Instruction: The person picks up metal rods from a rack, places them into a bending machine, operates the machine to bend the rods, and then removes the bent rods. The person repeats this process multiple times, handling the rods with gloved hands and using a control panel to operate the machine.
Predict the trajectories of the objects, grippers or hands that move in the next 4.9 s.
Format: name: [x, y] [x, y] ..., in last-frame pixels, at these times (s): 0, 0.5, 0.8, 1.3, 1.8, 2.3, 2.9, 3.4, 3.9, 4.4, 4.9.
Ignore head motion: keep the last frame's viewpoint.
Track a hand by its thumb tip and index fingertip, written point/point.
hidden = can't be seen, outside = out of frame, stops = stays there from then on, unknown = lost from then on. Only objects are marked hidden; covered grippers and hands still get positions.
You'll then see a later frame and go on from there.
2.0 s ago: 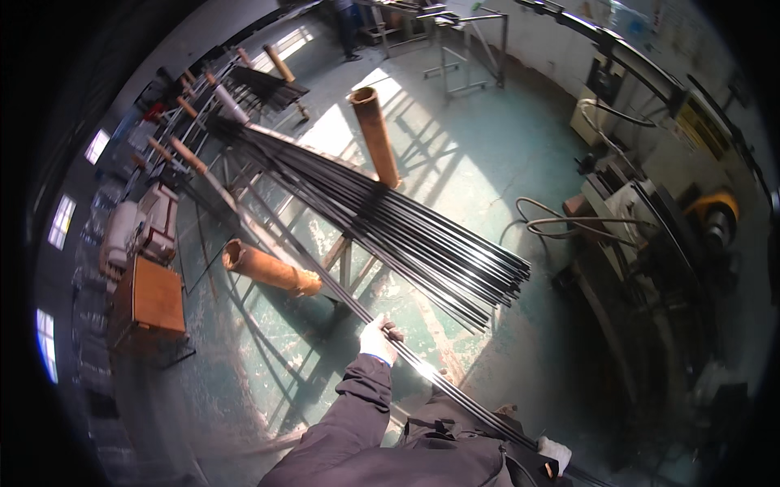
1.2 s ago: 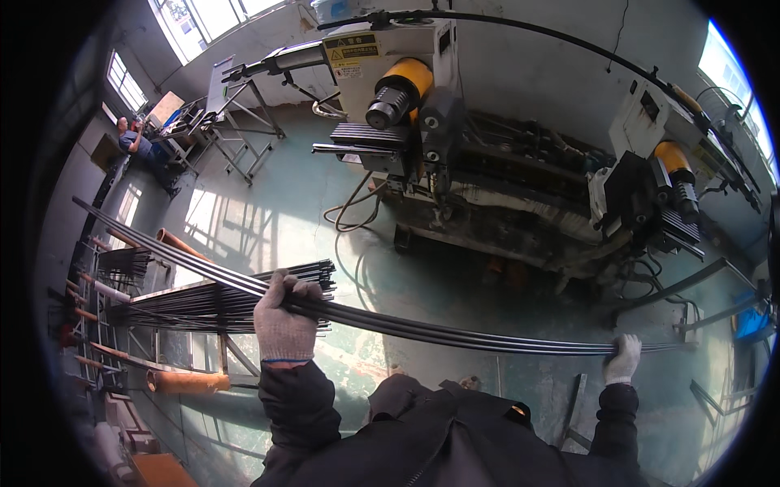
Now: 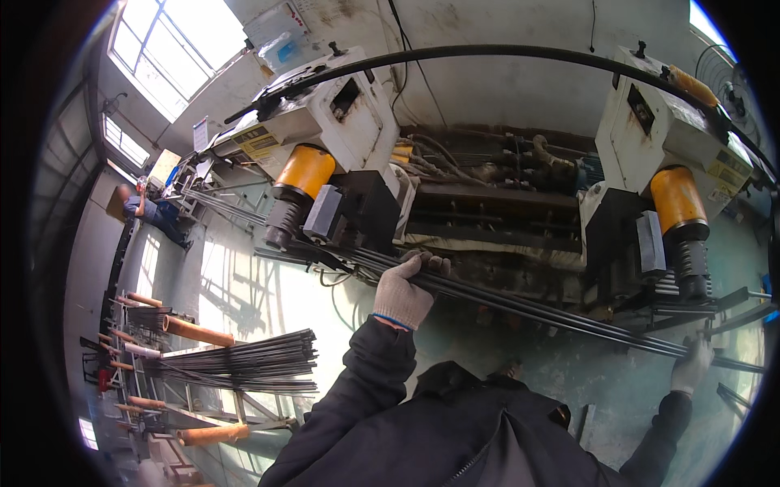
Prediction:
bundle of dark metal rods: [487, 297] [537, 282] [548, 282] [548, 269] [545, 264] [542, 260] [531, 259] [556, 270] [595, 277] [577, 275] [491, 275]
left hand: [415, 258]/[417, 255] [427, 235]/[436, 234] [447, 238]/[463, 240] [394, 228]/[412, 231] [403, 230]/[419, 233] [407, 230]/[423, 231] [397, 232]/[416, 235] [510, 253]/[516, 256] [551, 263]/[552, 264] [555, 272]/[556, 273] [524, 331]/[526, 328]
right hand: [691, 342]/[694, 343] [615, 335]/[616, 329] [572, 269]/[570, 264] [597, 252]/[591, 257] [595, 250]/[582, 252] [565, 252]/[548, 265] [627, 322]/[623, 321] [731, 281]/[720, 286] [734, 277]/[730, 278] [736, 280]/[728, 285] [740, 286]/[737, 285]

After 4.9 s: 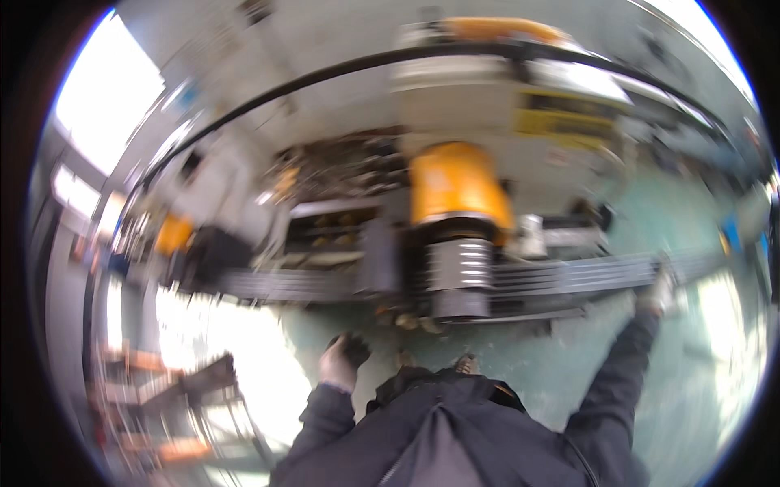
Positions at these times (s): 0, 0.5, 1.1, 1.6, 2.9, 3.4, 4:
bundle of dark metal rods: [335, 285] [306, 279] [326, 279] [284, 278] [273, 277] [321, 269] [333, 264]
left hand: [344, 337]/[351, 334] [254, 282]/[267, 273] [229, 257]/[229, 256] [255, 256]/[254, 263] [244, 251]/[243, 261] stops
right hand: [661, 258]/[659, 256] [489, 357]/[489, 365] [268, 268]/[278, 266] [282, 260]/[301, 270] [272, 255]/[294, 264] [268, 255]/[288, 262] [271, 256]/[286, 260]

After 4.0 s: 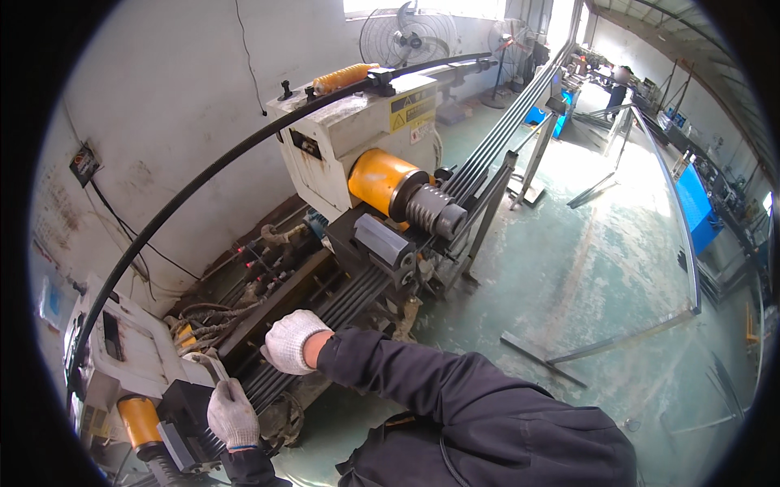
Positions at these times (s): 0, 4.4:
bundle of dark metal rods: [327, 317] [252, 416]
right hand: [271, 352]/[284, 350] [434, 67]/[441, 67]

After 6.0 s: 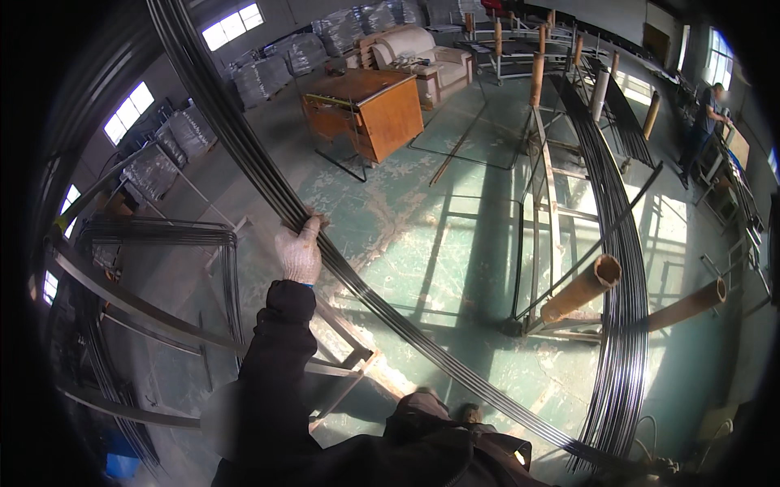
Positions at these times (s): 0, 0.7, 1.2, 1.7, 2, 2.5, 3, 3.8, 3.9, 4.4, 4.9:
bundle of dark metal rods: [457, 371] [327, 177] [282, 132] [253, 126] [248, 126] [236, 130] [230, 133] [228, 136] [228, 137] [220, 128] [216, 125]
left hand: [314, 218]/[312, 211] [241, 160]/[241, 158] [212, 146]/[212, 146] [196, 148]/[195, 149] [193, 152]/[192, 154] [184, 159]/[183, 162] [184, 163]/[184, 166] [184, 167]/[185, 171] [184, 168]/[184, 172] [176, 169]/[176, 173] [174, 165]/[173, 168]
right hand: [662, 455]/[664, 450] [560, 189]/[564, 189] [420, 98]/[421, 98] [344, 88]/[345, 90] [320, 94]/[322, 96] [287, 99]/[289, 102] [271, 106]/[273, 108] [265, 113]/[267, 114] [264, 114]/[266, 115] [258, 99]/[259, 100] [255, 95]/[258, 94]

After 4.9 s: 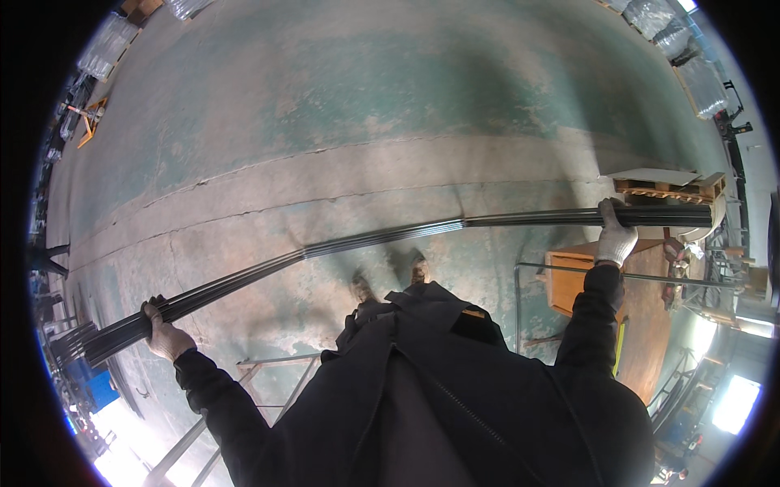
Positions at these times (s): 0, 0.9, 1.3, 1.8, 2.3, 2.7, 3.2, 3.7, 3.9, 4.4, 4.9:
bundle of dark metal rods: [385, 236] [413, 248] [423, 243] [412, 247] [347, 277] [339, 284] [360, 259] [360, 254] [364, 253] [381, 243] [380, 242]
single dark metal rod: hidden hidden hidden hidden hidden hidden [372, 244] [365, 246] [361, 243] [378, 233] [416, 190]
left hand: [147, 304]/[147, 299] [136, 300]/[135, 297] [142, 300]/[140, 295] [146, 303]/[142, 297] [159, 292]/[156, 292] [158, 294]/[153, 292] [153, 297]/[150, 295] [153, 298]/[150, 296] [153, 300]/[150, 297] [153, 304]/[151, 302] [152, 306]/[149, 303]
right hand: [606, 200]/[609, 200] [612, 194]/[614, 198] [609, 196]/[610, 204] [610, 204]/[608, 205] [621, 192]/[622, 189] [686, 193]/[692, 179] [691, 132]/[687, 129] [620, 23]/[603, 24] [613, 19]/[594, 21] [645, 15]/[627, 12] [697, 48]/[691, 43]

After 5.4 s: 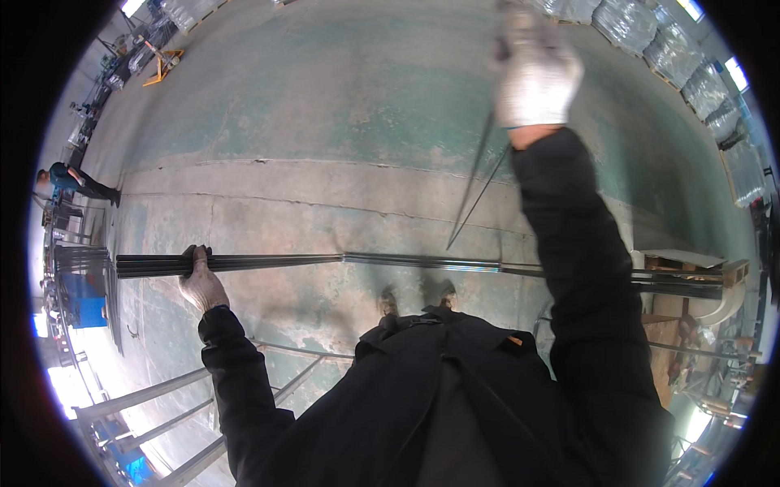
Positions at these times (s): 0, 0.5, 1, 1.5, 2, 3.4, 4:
bundle of dark metal rods: [420, 262] [381, 260] [408, 260] [431, 260] [424, 257] [482, 264] [496, 272]
single dark metal rod: [478, 198] [326, 247] [386, 246] [415, 246] [426, 242] hidden hidden
right hand: [517, 14]/[501, 21] [172, 170]/[179, 166] [123, 262]/[130, 249] [184, 251]/[181, 211] [691, 192]/[699, 178] [649, 272]/[660, 266] [657, 270]/[658, 267]

